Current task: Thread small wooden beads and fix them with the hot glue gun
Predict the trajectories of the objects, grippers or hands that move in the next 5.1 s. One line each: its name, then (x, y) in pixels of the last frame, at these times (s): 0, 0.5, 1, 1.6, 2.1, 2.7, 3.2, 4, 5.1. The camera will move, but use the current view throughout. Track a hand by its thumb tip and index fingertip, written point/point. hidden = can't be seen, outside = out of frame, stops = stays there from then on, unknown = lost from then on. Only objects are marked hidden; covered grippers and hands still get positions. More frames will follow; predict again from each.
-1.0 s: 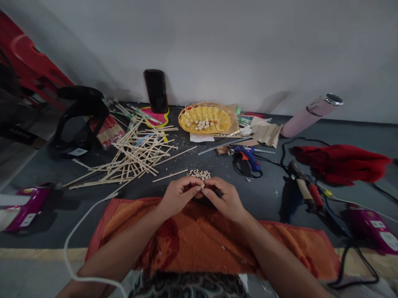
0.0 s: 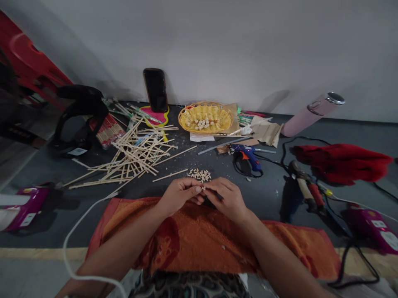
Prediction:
blue hot glue gun: (248, 153) (248, 153) (248, 153) (248, 153) (248, 153) (274, 160) (239, 165) (225, 174) (225, 175)
small wooden bead cluster: (203, 189) (203, 192) (203, 194) (204, 189) (196, 181) (190, 174) stops
left hand: (202, 188)/(204, 189) (203, 190)/(202, 195) (203, 193)/(203, 197) (202, 189)/(203, 189) (197, 183)/(197, 184) (188, 176)/(192, 175) (187, 174)/(190, 173) (188, 173)/(190, 172) (189, 174)/(190, 176)
right hand: (207, 192)/(203, 188) (207, 195)/(202, 192) (206, 196)/(200, 195) (208, 193)/(202, 185) (249, 161)/(252, 155) (262, 161)/(269, 148) (234, 172)/(232, 167) (226, 182)/(222, 177) (225, 183)/(223, 176)

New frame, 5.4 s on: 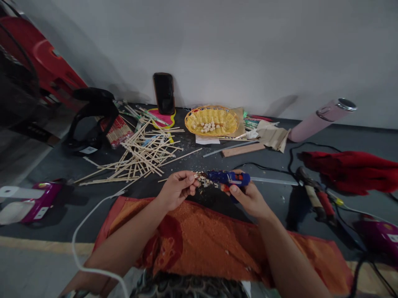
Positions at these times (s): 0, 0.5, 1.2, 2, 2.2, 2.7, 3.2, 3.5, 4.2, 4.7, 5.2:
blue hot glue gun: (232, 178) (250, 161) (256, 155) stops
small wooden bead cluster: (196, 175) (197, 177) (193, 174) (196, 176) (197, 177) (197, 176) (200, 180) (205, 186) stops
left hand: (195, 177)/(196, 178) (196, 178)/(198, 179) (192, 175)/(195, 174) (196, 177)/(198, 179) (196, 178)/(198, 179) (196, 178)/(199, 179) (199, 181)/(202, 182) (204, 186)/(205, 189) (205, 188)/(205, 192) (205, 189)/(204, 193) (203, 186)/(202, 190)
right hand: (231, 186)/(228, 177) (245, 166)/(244, 163) (257, 157)/(260, 164) (222, 181)/(215, 178) (224, 185)/(215, 183) (216, 186)/(211, 180) (219, 183)/(216, 181) (215, 190)/(209, 187) (214, 191)/(209, 189) (213, 192)/(208, 190) (216, 189)/(211, 186)

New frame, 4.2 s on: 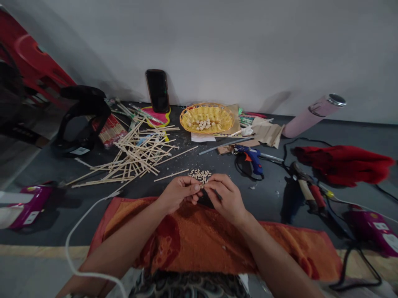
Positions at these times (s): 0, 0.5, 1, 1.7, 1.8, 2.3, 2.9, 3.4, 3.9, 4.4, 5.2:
small wooden bead cluster: (201, 185) (201, 186) (200, 184) (196, 178) (196, 178) (197, 180) (200, 183) (201, 185) (202, 188) (202, 191) (204, 194)
left hand: (201, 186)/(201, 189) (201, 187)/(200, 190) (199, 184)/(198, 188) (194, 178)/(196, 181) (194, 178)/(196, 181) (196, 180)/(197, 183) (199, 183)/(199, 186) (200, 185)/(199, 188) (201, 187)/(200, 191) (202, 189)/(199, 194) (202, 193)/(201, 198)
right hand: (210, 189)/(205, 187) (209, 189)/(204, 187) (212, 186)/(207, 183) (210, 182)/(208, 179) (210, 182)/(208, 180) (211, 181)/(209, 180) (205, 187)/(204, 185) (207, 187)/(206, 187) (208, 189)/(203, 187) (208, 191)/(203, 189) (208, 193)/(204, 192)

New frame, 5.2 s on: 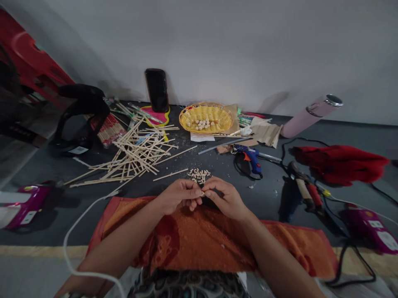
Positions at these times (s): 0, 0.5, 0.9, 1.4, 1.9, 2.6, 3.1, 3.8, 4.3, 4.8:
blue hot glue gun: (248, 153) (248, 153) (240, 159) (228, 167) (223, 171) (225, 171) (226, 172) (226, 172) (248, 149) (247, 152)
small wooden bead cluster: (203, 193) (196, 179) (193, 177) (189, 171) stops
left hand: (201, 191)/(200, 196) (195, 179)/(197, 184) (192, 176)/(192, 180) (187, 171)/(190, 174) (188, 171)/(188, 175) (189, 172)/(190, 175) (189, 172)/(190, 177) stops
right hand: (207, 192)/(203, 191) (249, 156)/(246, 154) unknown

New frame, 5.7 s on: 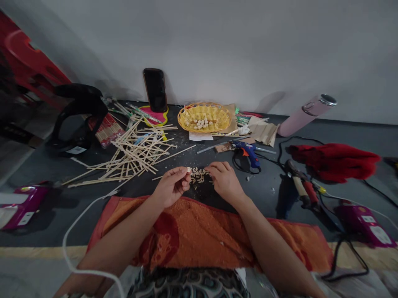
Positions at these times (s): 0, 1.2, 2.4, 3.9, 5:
small wooden bead cluster: (188, 170) (192, 173) (196, 179) (195, 177) (199, 183)
left hand: (186, 170)/(189, 173) (191, 173)/(189, 178) (196, 179)/(194, 184) (193, 177)/(193, 183) (197, 182)/(195, 187)
right hand: (214, 175)/(205, 170) (212, 177)/(210, 178) (202, 184)/(200, 183) (218, 177)/(217, 180) (206, 186)/(202, 185)

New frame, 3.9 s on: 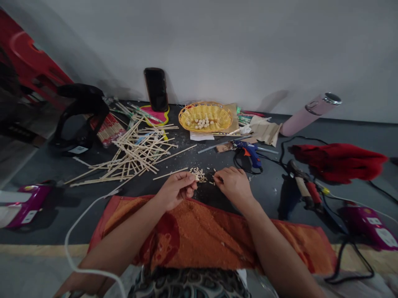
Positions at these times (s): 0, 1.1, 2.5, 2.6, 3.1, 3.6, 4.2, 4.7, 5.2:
small wooden bead cluster: (196, 177) (200, 183) (201, 188) (201, 188) (200, 191) (201, 189) (201, 191) (201, 188) (201, 194)
left hand: (194, 177)/(193, 182) (198, 182)/(196, 187) (200, 185)/(197, 191) (200, 187)/(196, 192) (199, 190)/(195, 195) (200, 186)/(198, 191) (201, 191)/(199, 193) (200, 189)/(199, 190) (200, 194)/(197, 194)
right hand: (219, 177)/(218, 180) (207, 186)/(203, 185) (203, 191)/(199, 186) (202, 191)/(199, 186) (201, 194)/(198, 191) (201, 196)/(199, 186) (203, 195)/(199, 189) (203, 195)/(199, 186) (205, 195)/(200, 190)

